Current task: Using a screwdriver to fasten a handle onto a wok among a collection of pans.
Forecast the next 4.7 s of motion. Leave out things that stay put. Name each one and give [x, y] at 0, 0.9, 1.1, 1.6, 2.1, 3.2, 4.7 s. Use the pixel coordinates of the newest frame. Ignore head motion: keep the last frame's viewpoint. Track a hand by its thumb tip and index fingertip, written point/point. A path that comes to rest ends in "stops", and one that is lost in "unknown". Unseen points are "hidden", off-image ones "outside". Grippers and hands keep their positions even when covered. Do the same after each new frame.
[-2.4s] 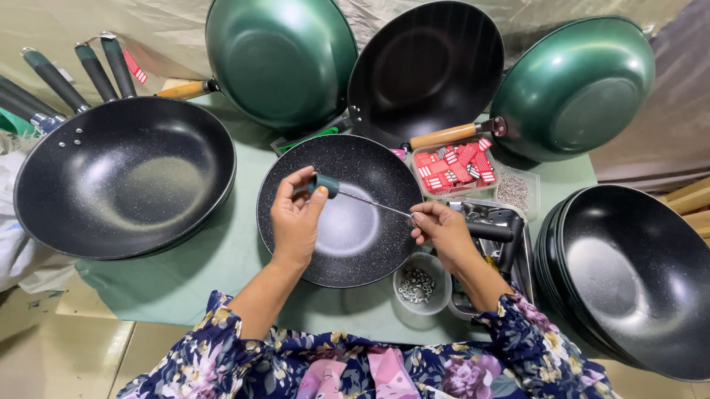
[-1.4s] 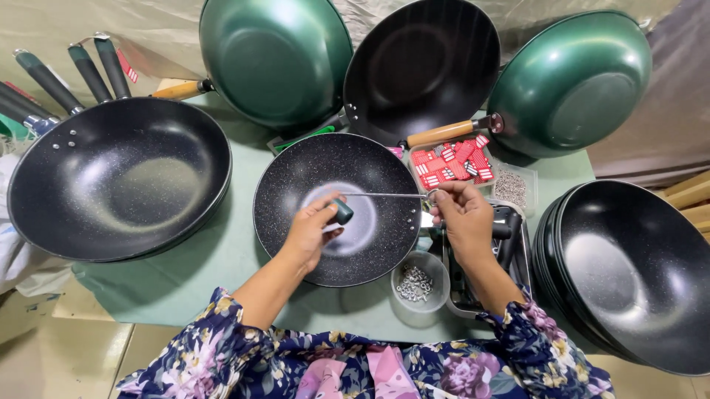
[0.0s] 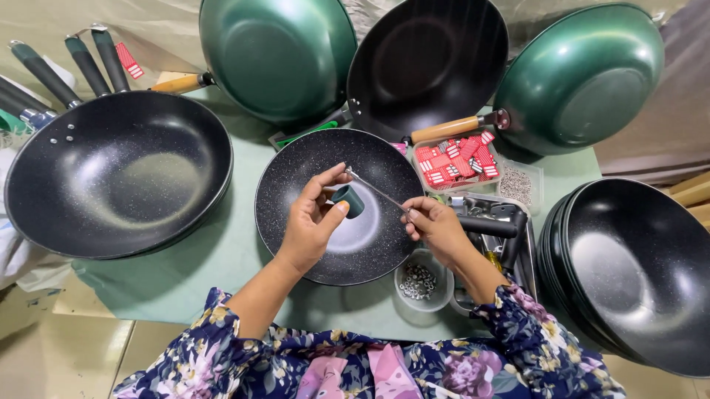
dark green handle end cap: [348, 201] [356, 208] [358, 209] [360, 210] [362, 215] [327, 185] [412, 198]
long metal eye bolt: [378, 193] [384, 197] [384, 196] [384, 196] [380, 195] [363, 201] [377, 198]
left hand: [349, 204]/[344, 166] [358, 218]/[358, 175] [359, 219]/[354, 171] [362, 220]/[357, 172] [366, 225]/[372, 185] [329, 188]/[304, 160] [331, 197]/[336, 188]
right hand: [409, 211]/[404, 206] [408, 213]/[403, 207] [408, 213]/[403, 206] [408, 212]/[403, 206] [408, 212]/[403, 206] [409, 213]/[400, 207] [408, 201]/[414, 189]

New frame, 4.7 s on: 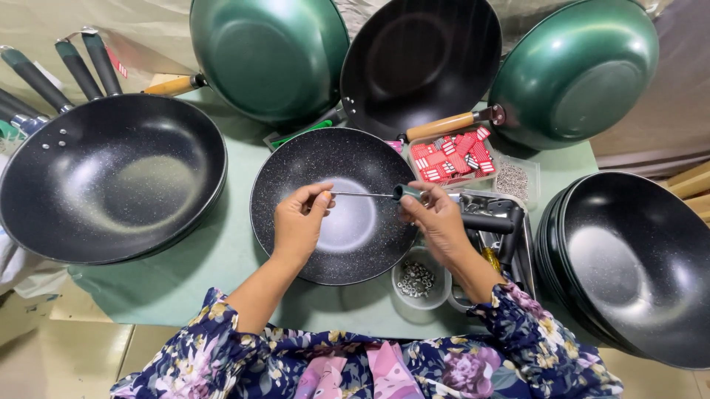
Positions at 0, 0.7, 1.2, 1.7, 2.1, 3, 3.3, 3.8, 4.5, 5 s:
dark green handle end cap: [407, 194] [440, 205] [487, 193] [530, 201] [573, 206] [547, 206] [508, 202] [490, 206] stops
long metal eye bolt: [372, 195] [421, 208] [482, 186] [507, 197] [535, 201] [521, 204] [523, 201] [508, 204] stops
speckled black wok with black handle: [334, 206] [334, 206] [334, 206] [334, 206] [320, 207] [303, 205] stops
left hand: [326, 195]/[331, 186] [388, 216]/[396, 210] [477, 180]/[486, 178] [467, 186]/[476, 185] [431, 229]/[434, 208] [417, 213]/[417, 196] [417, 212]/[416, 195] [416, 213]/[416, 194] [405, 210]/[404, 196] [407, 208]/[405, 196]
right hand: [404, 198]/[409, 185] [482, 196]/[480, 186] [536, 205]/[524, 200] [554, 199]/[557, 195] [599, 205]/[607, 201] [565, 200]/[578, 194] [523, 197]/[533, 190] [505, 198]/[511, 191] [513, 205]/[507, 200] [517, 202]/[508, 196]

